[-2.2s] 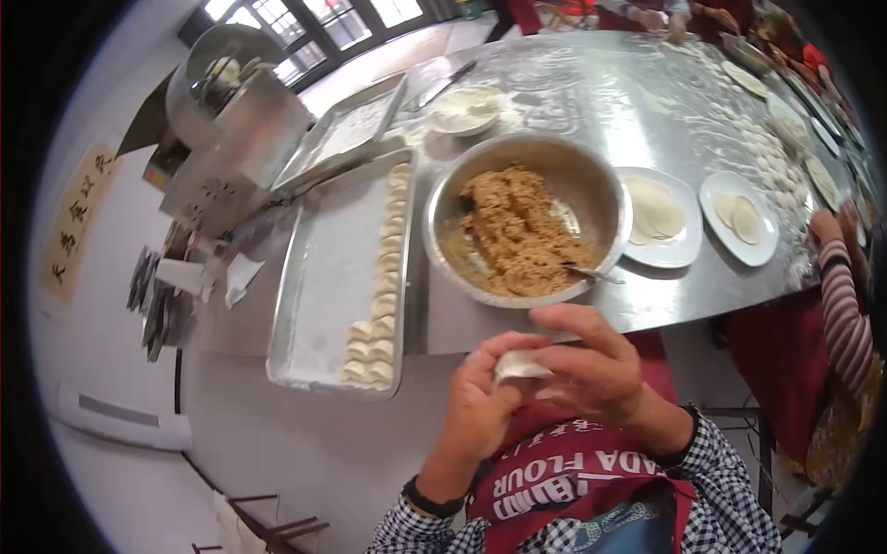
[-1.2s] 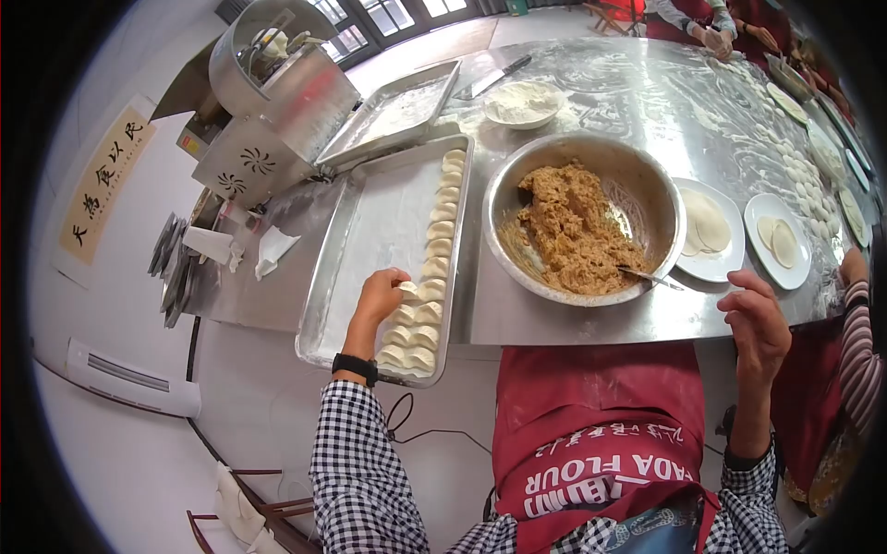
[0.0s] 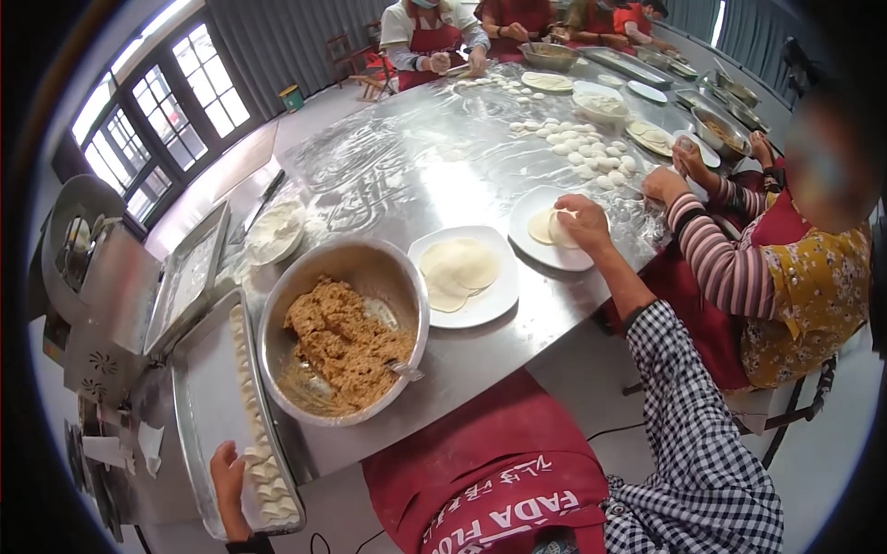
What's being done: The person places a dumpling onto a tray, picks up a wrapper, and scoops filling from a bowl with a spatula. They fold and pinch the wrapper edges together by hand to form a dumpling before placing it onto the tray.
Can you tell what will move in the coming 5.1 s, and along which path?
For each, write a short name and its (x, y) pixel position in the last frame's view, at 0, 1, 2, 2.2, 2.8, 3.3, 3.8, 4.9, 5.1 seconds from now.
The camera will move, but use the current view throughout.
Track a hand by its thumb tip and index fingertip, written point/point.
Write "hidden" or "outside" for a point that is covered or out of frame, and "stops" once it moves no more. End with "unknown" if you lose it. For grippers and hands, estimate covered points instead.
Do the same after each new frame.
round dumpling wrapper: (563, 229) (456, 422) (382, 458) (379, 460) (375, 459) (368, 452) (364, 451) (371, 451) (373, 451)
flat metal spatula: (403, 368) (403, 368) (383, 360) (381, 349) (393, 354) (389, 354) (381, 458) (391, 396) (385, 427)
left hand: (238, 461)/(232, 445) (433, 472)/(412, 433) (381, 458)/(377, 439) (377, 460)/(373, 442) (369, 458)/(367, 440) (338, 448)/(352, 428) (337, 453)/(355, 428) unknown
right hand: (561, 215)/(558, 207) (470, 415)/(453, 405) (389, 361)/(383, 354) (380, 354)/(371, 354) (394, 347)/(387, 345) (395, 332)/(392, 330) (429, 481)/(413, 476) (416, 374)/(405, 376) (417, 418)/(405, 415)

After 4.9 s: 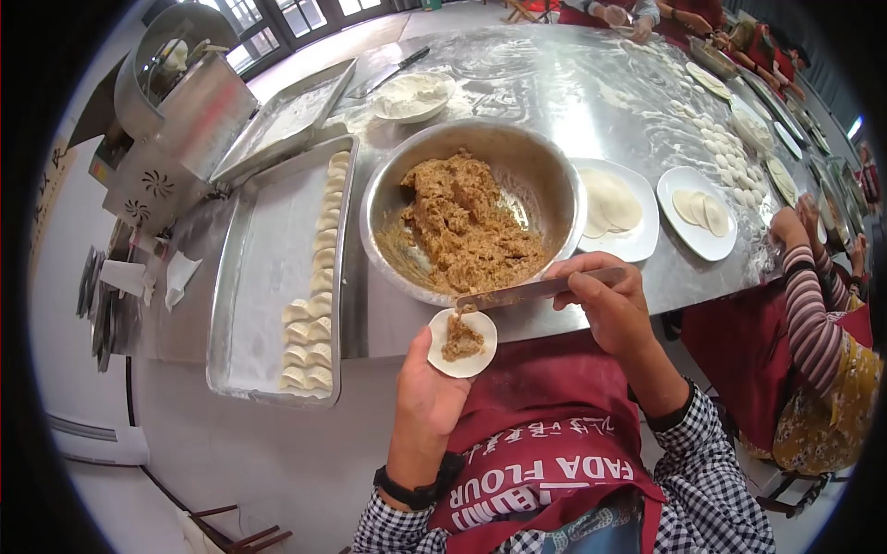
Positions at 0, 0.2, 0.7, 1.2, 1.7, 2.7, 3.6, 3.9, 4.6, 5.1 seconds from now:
round dumpling wrapper: (465, 345) (466, 346) (466, 348) (461, 346) (481, 361) (488, 369) (491, 383) stops
flat metal spatula: (534, 289) (515, 321) (500, 351) (502, 352) (535, 342) (551, 262) stops
right hand: (575, 275)/(560, 274) (559, 323)/(547, 315) (547, 389)/(544, 377) (545, 387)/(543, 378) (574, 324)/(563, 320) (549, 372)/(546, 351) (540, 369)/(546, 349) (526, 392)/(530, 365) (514, 382)/(526, 356) (517, 380)/(528, 361)

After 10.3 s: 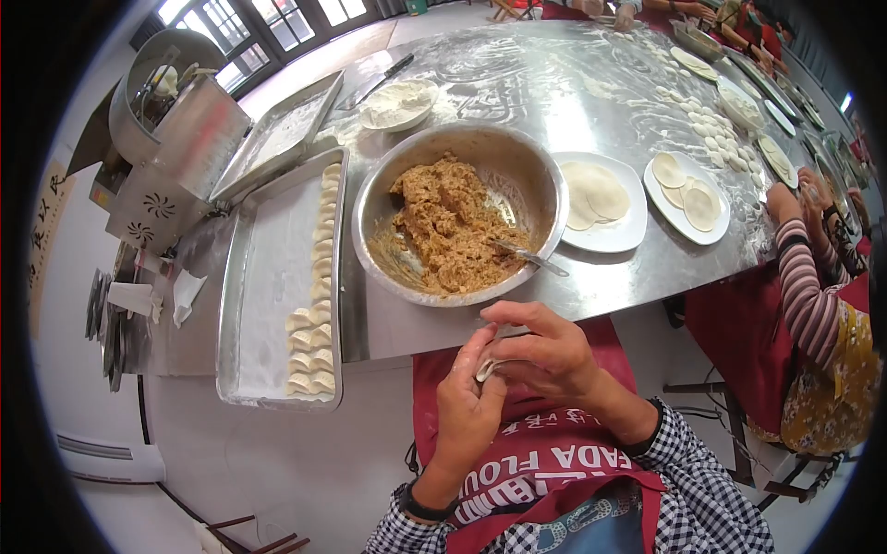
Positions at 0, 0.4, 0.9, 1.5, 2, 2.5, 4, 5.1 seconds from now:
round dumpling wrapper: (489, 367) (496, 354) (508, 357) (500, 356) (508, 367) (508, 368) (515, 365) (504, 357)
left hand: (499, 370)/(488, 328) (496, 359)/(490, 329) (500, 371)/(488, 324) (499, 360)/(495, 330) (503, 365)/(496, 328) (486, 356)/(507, 341) (479, 356)/(509, 340) unknown

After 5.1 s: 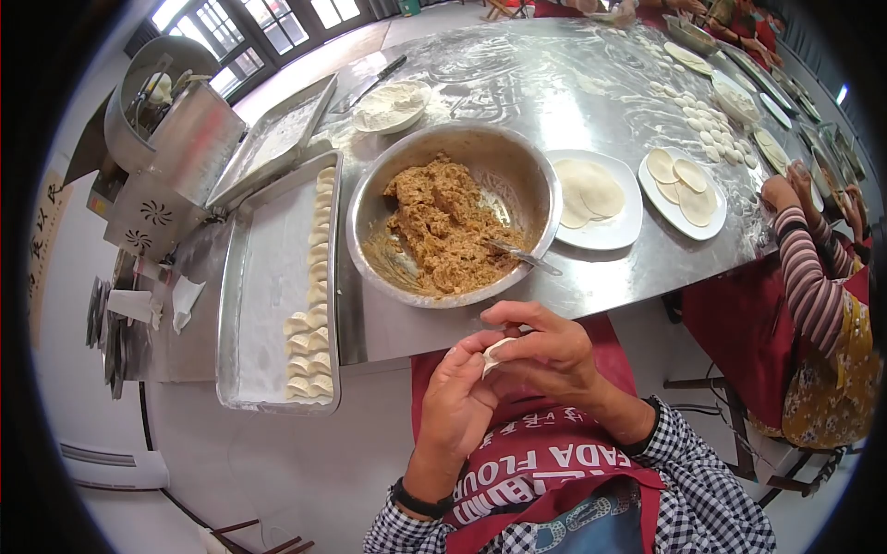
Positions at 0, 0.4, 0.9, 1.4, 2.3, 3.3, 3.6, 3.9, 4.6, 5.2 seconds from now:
round dumpling wrapper: (498, 357) (499, 361) (494, 361) (483, 377) (482, 384) (505, 372) (511, 371) hidden hidden hidden
right hand: (503, 367)/(498, 352) (503, 364)/(498, 351) (494, 366)/(496, 352) (478, 373)/(474, 349) (479, 393)/(476, 357) (506, 397)/(501, 378) (511, 393)/(509, 379) (512, 394)/(510, 379) (514, 395)/(517, 382) (516, 400)/(509, 385)

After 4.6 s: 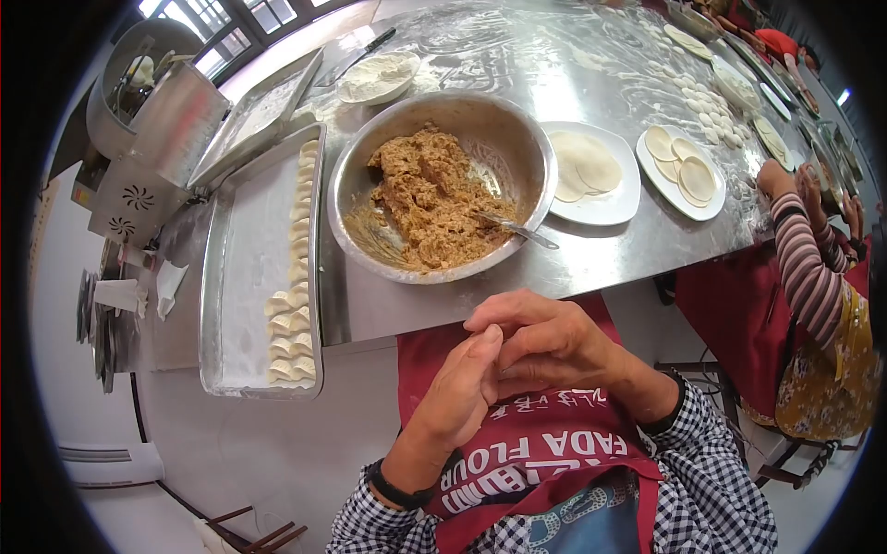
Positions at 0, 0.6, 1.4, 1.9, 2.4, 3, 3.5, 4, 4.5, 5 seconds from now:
left hand: (490, 329)/(525, 321) (481, 330)/(521, 324) (457, 311)/(512, 304) (447, 310)/(505, 295) (430, 311)/(491, 298) (437, 309)/(488, 290) (448, 306)/(497, 290) (445, 309)/(497, 296) (457, 307)/(515, 307) (482, 307)/(532, 308)
right hand: (507, 380)/(510, 365) (508, 385)/(501, 368) (507, 364)/(500, 335) (497, 359)/(497, 336) (488, 358)/(488, 332) (482, 348)/(487, 326) (476, 349)/(484, 318) (480, 343)/(484, 316) (501, 366)/(493, 342) (510, 379)/(505, 361)

